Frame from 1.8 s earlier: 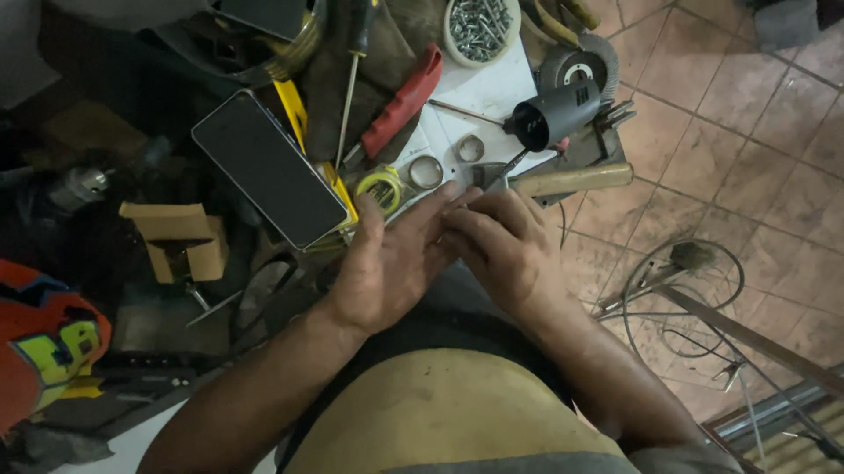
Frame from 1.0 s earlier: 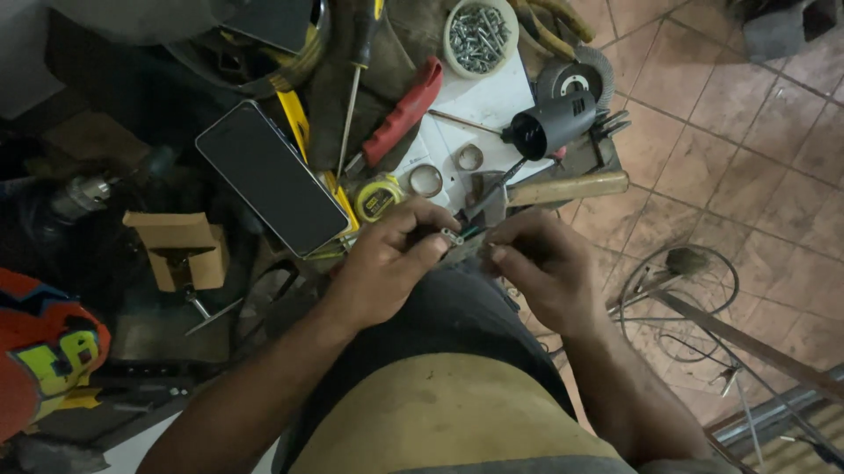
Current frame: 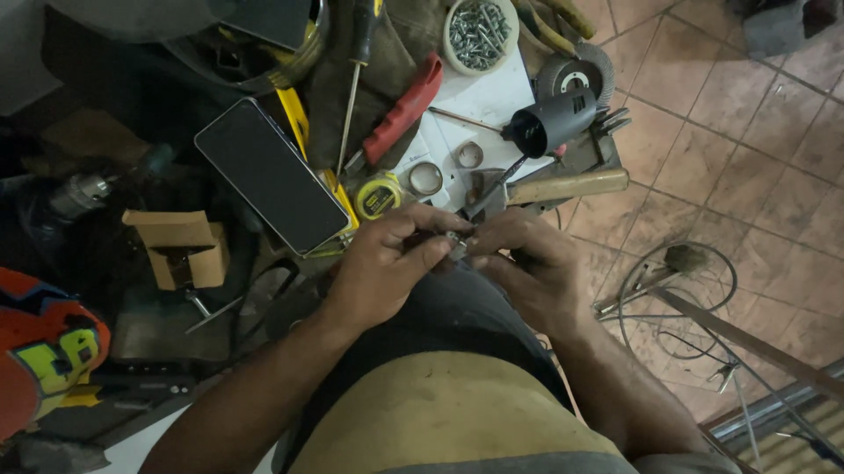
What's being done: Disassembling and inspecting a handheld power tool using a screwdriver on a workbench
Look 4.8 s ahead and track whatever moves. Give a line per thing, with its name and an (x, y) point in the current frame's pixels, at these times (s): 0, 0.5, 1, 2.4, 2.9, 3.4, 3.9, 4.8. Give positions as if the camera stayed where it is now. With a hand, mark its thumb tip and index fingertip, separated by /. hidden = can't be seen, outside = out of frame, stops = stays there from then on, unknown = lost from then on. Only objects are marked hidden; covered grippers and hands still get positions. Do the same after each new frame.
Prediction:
small metal clamp with screws: (458, 244) (465, 251) (466, 252) (434, 237) (446, 229) (460, 253) (458, 243) (467, 248)
left hand: (453, 237)/(462, 222) (454, 249)/(466, 230) (461, 260)/(466, 242) (425, 238)/(430, 222) (445, 227)/(453, 216) (462, 249)/(470, 233) (444, 242)/(450, 225) (461, 245)/(467, 230)
right hand: (472, 249)/(471, 243) (477, 251)/(475, 242) (472, 249)/(477, 233) (491, 220)/(481, 209) (443, 241)/(451, 225) (455, 258)/(452, 257) (482, 240)/(475, 232) (481, 259)/(474, 248)

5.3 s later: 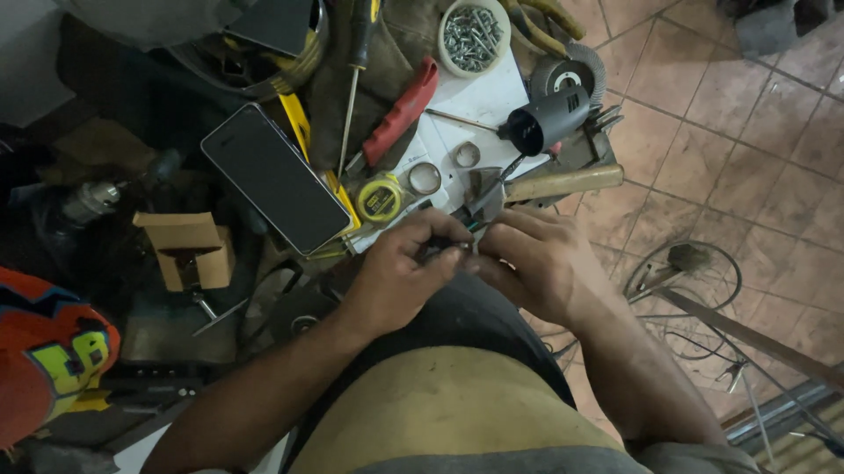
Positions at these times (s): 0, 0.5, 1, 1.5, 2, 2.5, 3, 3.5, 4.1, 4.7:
small metal clamp with screws: (468, 246) (464, 249) (463, 249) (458, 243) (466, 245) (462, 244) (459, 233) (459, 238) (461, 242) (445, 220)
left hand: (455, 246)/(463, 233) (457, 246)/(467, 235) (456, 252)/(461, 240) (453, 239)/(463, 230) (456, 243)/(465, 235) (453, 246)/(459, 230) (454, 226)/(459, 216) (461, 237)/(461, 226) (460, 258)/(452, 247) (423, 239)/(426, 231)
right hand: (465, 256)/(478, 255) (457, 261)/(483, 262) (471, 251)/(484, 256) (468, 260)/(466, 247) (467, 253)/(482, 250) (467, 262)/(475, 247) (466, 238)/(468, 234) (480, 245)/(488, 229) (486, 246)/(497, 236) (453, 226)/(459, 220)

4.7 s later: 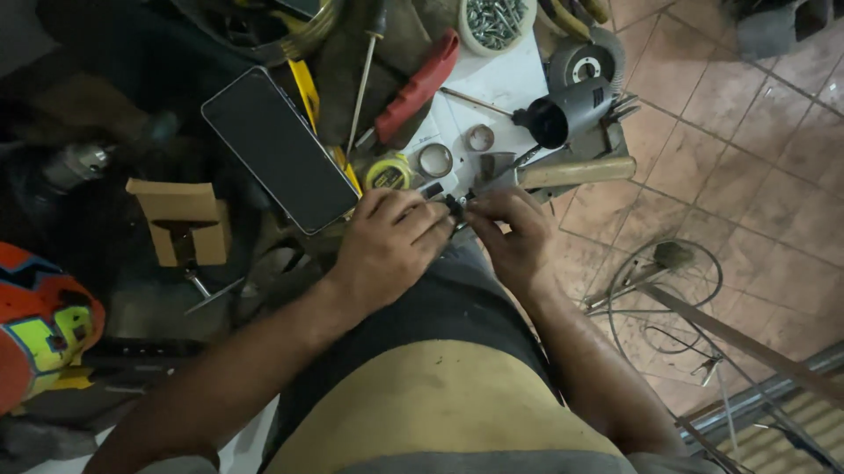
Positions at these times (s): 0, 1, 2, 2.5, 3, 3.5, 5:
screwdriver with black and red handle: (516, 117) (516, 117) (516, 117) (515, 114) (620, 152) (528, 226) (493, 221)
left hand: (443, 222)/(444, 214) (444, 227)/(448, 223) (459, 214)/(454, 209) (456, 212)/(452, 206) (451, 220)/(458, 210) (454, 228)/(453, 214) (453, 231)/(457, 210)
right hand: (468, 211)/(475, 205) (457, 213)/(460, 207) (463, 212)/(463, 206) (555, 149)/(581, 129) (664, 164)/(668, 136) (561, 250)/(563, 254) (499, 248)/(544, 219)

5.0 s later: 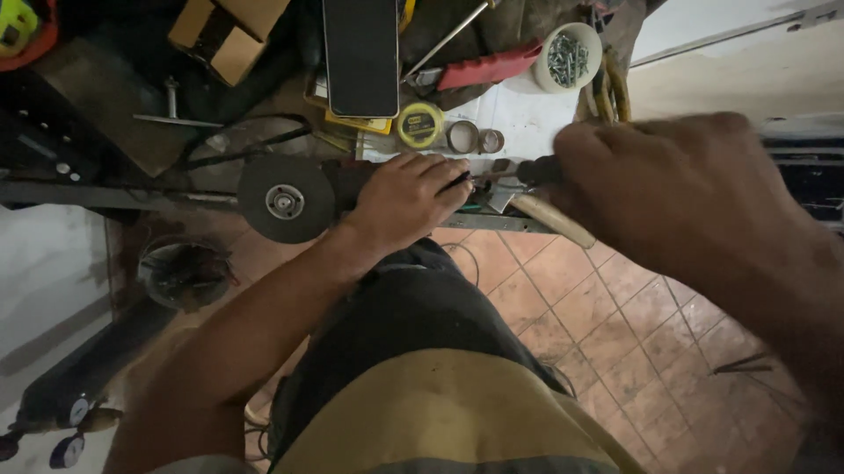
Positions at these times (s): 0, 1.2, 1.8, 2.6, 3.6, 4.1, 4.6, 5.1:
screwdriver with black and red handle: (534, 171) (529, 169) (537, 197) (523, 202) (518, 196) (512, 205) (510, 207) (518, 196)
right hand: (546, 178)/(598, 167) (550, 179)/(558, 155) (566, 209)/(572, 183) (558, 224)/(549, 193) (526, 210)/(581, 191) (528, 231)/(551, 208) (521, 232)/(528, 203) (527, 231)/(563, 205)

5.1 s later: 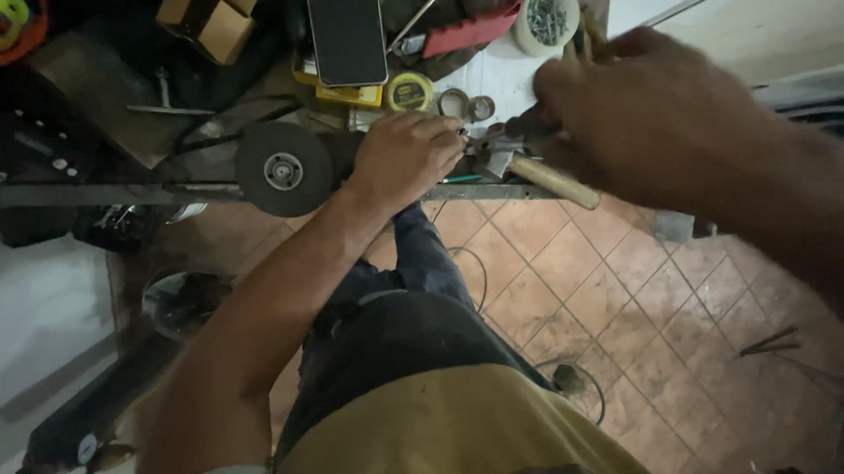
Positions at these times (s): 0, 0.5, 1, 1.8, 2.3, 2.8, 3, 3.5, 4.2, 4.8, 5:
screwdriver with black and red handle: (520, 125) (513, 123) (520, 109) (514, 108) (504, 104) (497, 108) (500, 107) (511, 105) (513, 108) (511, 116) (515, 99)
left hand: (461, 158)/(464, 138) (460, 159)/(462, 137) (460, 156)/(459, 138) (460, 154)/(452, 130) (463, 158)/(447, 120) (467, 160)/(456, 117) (467, 156)/(449, 124) (465, 158)/(449, 121) (466, 156)/(444, 122) (465, 158)/(447, 121) (464, 159)/(449, 127)
right hand: (534, 155)/(566, 127) (524, 120)/(593, 88) (550, 112)/(566, 65) (539, 105)/(567, 71) (551, 120)/(521, 69) (514, 115)/(537, 84) (533, 128)/(534, 103) (527, 94)/(576, 49) (539, 123)/(548, 97) (526, 113)/(555, 75) (523, 104)/(572, 44)

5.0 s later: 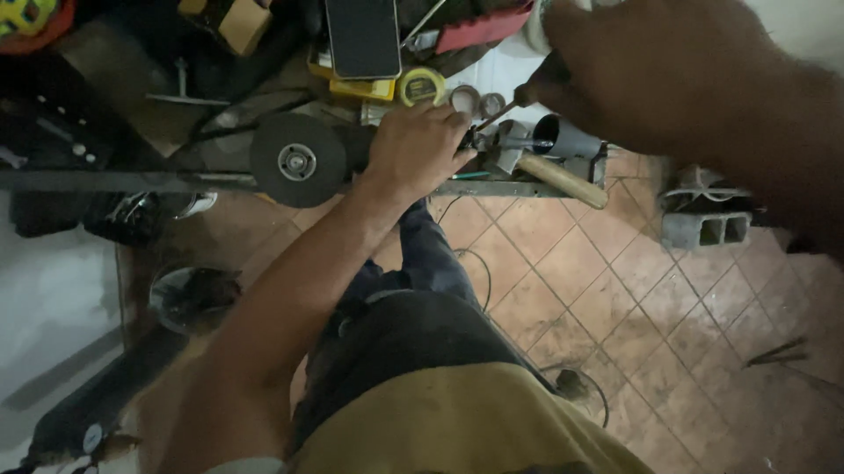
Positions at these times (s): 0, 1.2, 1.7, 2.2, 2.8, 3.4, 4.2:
screwdriver with black and red handle: (527, 93) (519, 106) (528, 121) (529, 120) (531, 116) (526, 116) (518, 119)
right hand: (536, 98)/(586, 40) (546, 122)/(529, 92) (541, 126)/(565, 94) (544, 125)/(566, 85) (548, 121)/(565, 84) (541, 126)/(557, 93) (537, 127)/(533, 105)

